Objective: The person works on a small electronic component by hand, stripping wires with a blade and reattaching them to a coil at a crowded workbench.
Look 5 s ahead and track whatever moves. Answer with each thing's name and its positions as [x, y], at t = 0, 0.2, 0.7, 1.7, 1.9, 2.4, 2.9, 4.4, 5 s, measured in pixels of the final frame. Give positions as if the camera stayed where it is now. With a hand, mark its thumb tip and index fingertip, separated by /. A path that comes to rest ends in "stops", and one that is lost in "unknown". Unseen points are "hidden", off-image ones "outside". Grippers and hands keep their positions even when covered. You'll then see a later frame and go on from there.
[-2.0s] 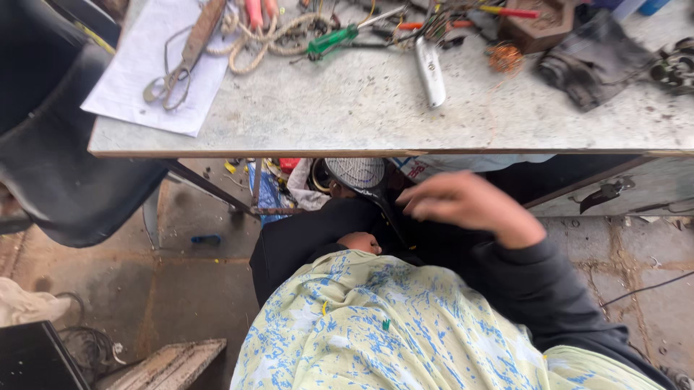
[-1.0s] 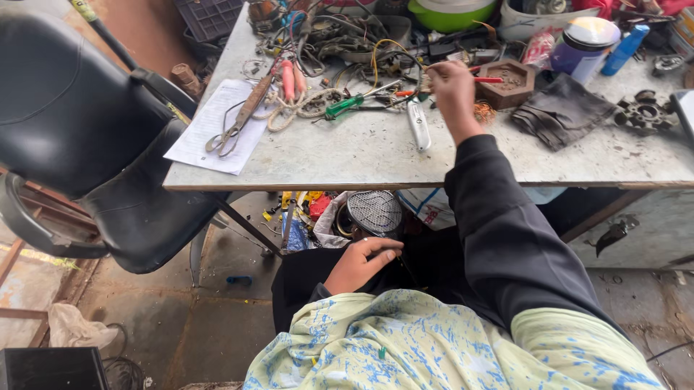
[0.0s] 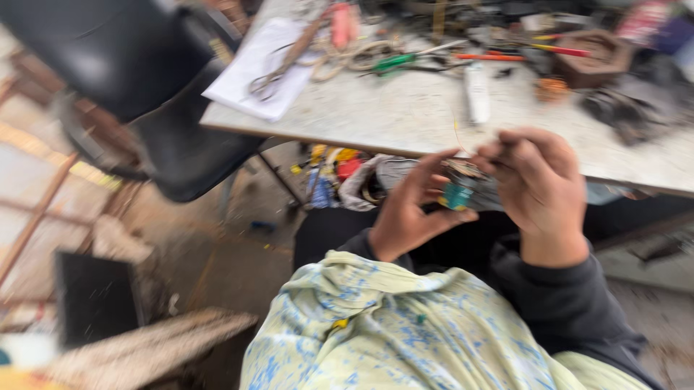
small transformer coil with green and yellow tape: [460, 186] [439, 215] [419, 253] [476, 264] [463, 251] [465, 273] [467, 281] [463, 252] [466, 262]
left hand: [466, 220]/[450, 151] [445, 239]/[444, 183] [429, 258]/[434, 224] [447, 247]/[467, 224] [430, 229]/[446, 209] [434, 242]/[461, 224] [438, 248]/[469, 238] [449, 256]/[446, 224] [460, 277]/[463, 227]
right hand: [529, 145]/[512, 134] [502, 190]/[485, 181] [439, 275]/[431, 213] [559, 237]/[566, 221] [571, 247]/[600, 223] [502, 265]/[503, 235] [485, 268]/[490, 255] [476, 252]/[468, 232] [468, 253]/[472, 246]

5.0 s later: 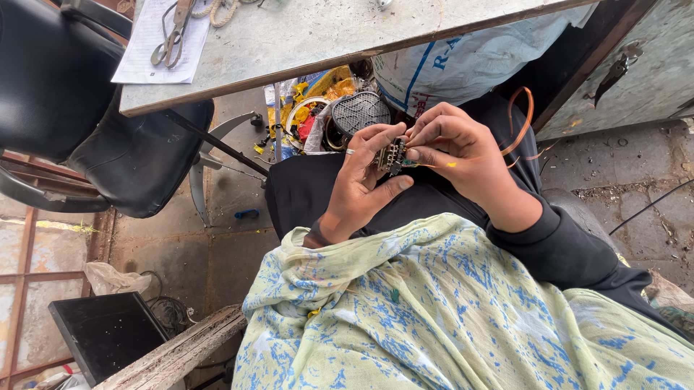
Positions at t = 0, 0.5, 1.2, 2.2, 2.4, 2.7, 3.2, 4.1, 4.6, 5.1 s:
small transformer coil with green and yellow tape: [396, 156] [401, 157] [375, 145] [385, 147] [389, 146] [393, 151] [350, 141] [367, 151] [380, 162] [376, 168]
left hand: [406, 179]/[395, 128] [410, 174]/[398, 133] [380, 165]/[360, 124] [393, 166]/[374, 124] [393, 166]/[377, 123] [400, 168]/[386, 127] [349, 155]/[331, 122] [369, 175]/[343, 140] [392, 182]/[369, 151] [370, 179]/[364, 145]
right hand: [409, 154]/[412, 146] [411, 157]/[419, 153] [433, 143]/[427, 132] [405, 157]/[409, 144] [406, 160]/[411, 140] [411, 162]/[417, 147] [520, 310]/[521, 293] [392, 171]/[396, 149] [402, 171]/[401, 151] [396, 191]/[386, 161]

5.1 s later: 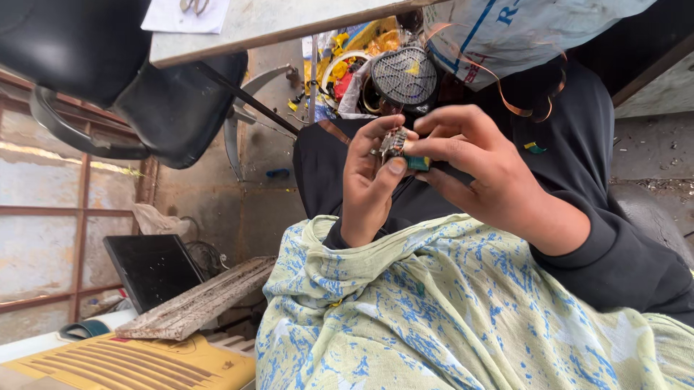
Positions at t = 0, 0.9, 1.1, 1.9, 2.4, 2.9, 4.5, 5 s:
small transformer coil with green and yellow tape: [403, 149] [408, 137] [399, 137] [408, 149] [420, 147] [383, 131] [443, 154] [442, 164]
left hand: [395, 161]/[392, 120] [401, 165]/[406, 126] [390, 157]/[400, 130] [410, 168]/[401, 142] [419, 167]/[413, 140] [382, 143]/[376, 116] [423, 166]/[432, 140] [438, 186]/[439, 140]
right hand: [424, 176]/[416, 143] [443, 142]/[431, 138] [435, 148]/[427, 135] [428, 168]/[422, 145] [444, 163]/[442, 150] [432, 161]/[427, 146] [475, 181]/[479, 164] [471, 181]/[465, 165]

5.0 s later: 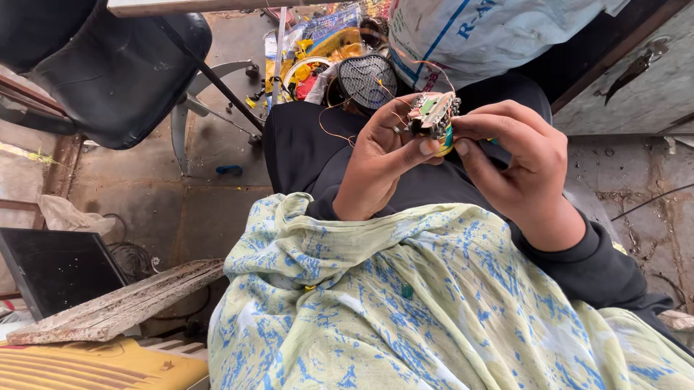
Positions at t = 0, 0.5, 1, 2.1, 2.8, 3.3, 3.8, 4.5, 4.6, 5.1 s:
small transformer coil with green and yellow tape: [434, 122] [424, 116] [403, 104] outside outside outside outside outside outside outside
left hand: [428, 144]/[430, 103] [419, 124]/[434, 90] [406, 118]/[405, 77] outside outside outside outside outside outside outside
right hand: [461, 139]/[459, 119] [445, 142]/[448, 114] [402, 139]/[416, 71] outside [608, 30]/[574, 89] [431, 55]/[422, 60] outside outside outside outside

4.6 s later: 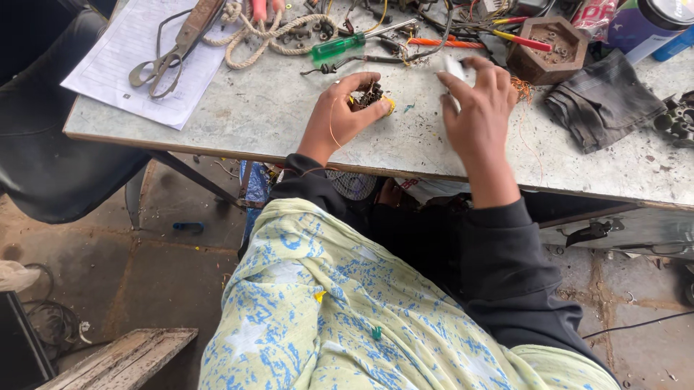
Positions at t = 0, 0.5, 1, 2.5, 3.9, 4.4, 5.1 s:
small transformer coil with green and yellow tape: [374, 100] [383, 108] [388, 104] [380, 98] stops
white utility knife: [455, 80] [468, 96] stops
left hand: [387, 105]/[376, 79] [392, 128]/[386, 90] [396, 123]/[388, 94] [381, 112]/[375, 85] stops
right hand: [439, 102]/[437, 79] [397, 116]/[400, 109] [403, 112]/[407, 110] [391, 116]/[398, 106] [388, 117]/[398, 105] [388, 115]/[396, 104] [393, 110]/[400, 97]

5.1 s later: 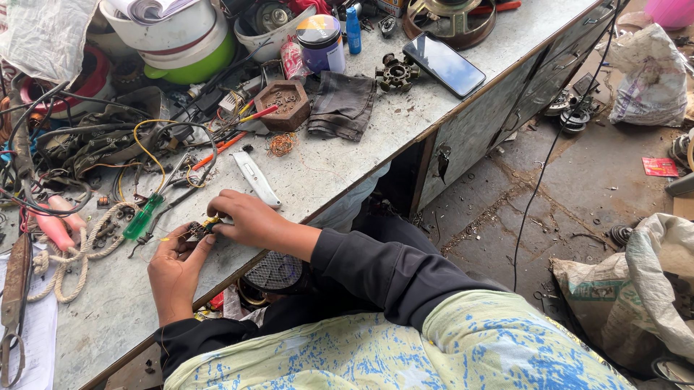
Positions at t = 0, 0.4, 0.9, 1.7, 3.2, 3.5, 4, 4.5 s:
left hand: [210, 238]/[193, 225] [211, 242]/[193, 222] [213, 240]/[193, 225] [207, 243]/[189, 226] [220, 243]/[202, 220] [219, 245]/[201, 222] [214, 241]/[182, 221] [191, 245]/[197, 225]
right hand: [219, 230]/[216, 218] [217, 227]/[219, 219] [216, 224]/[217, 215] [219, 235]/[217, 214] [223, 230]/[220, 214] [221, 230]/[220, 215] [204, 222]/[211, 215] [211, 220]/[207, 207]

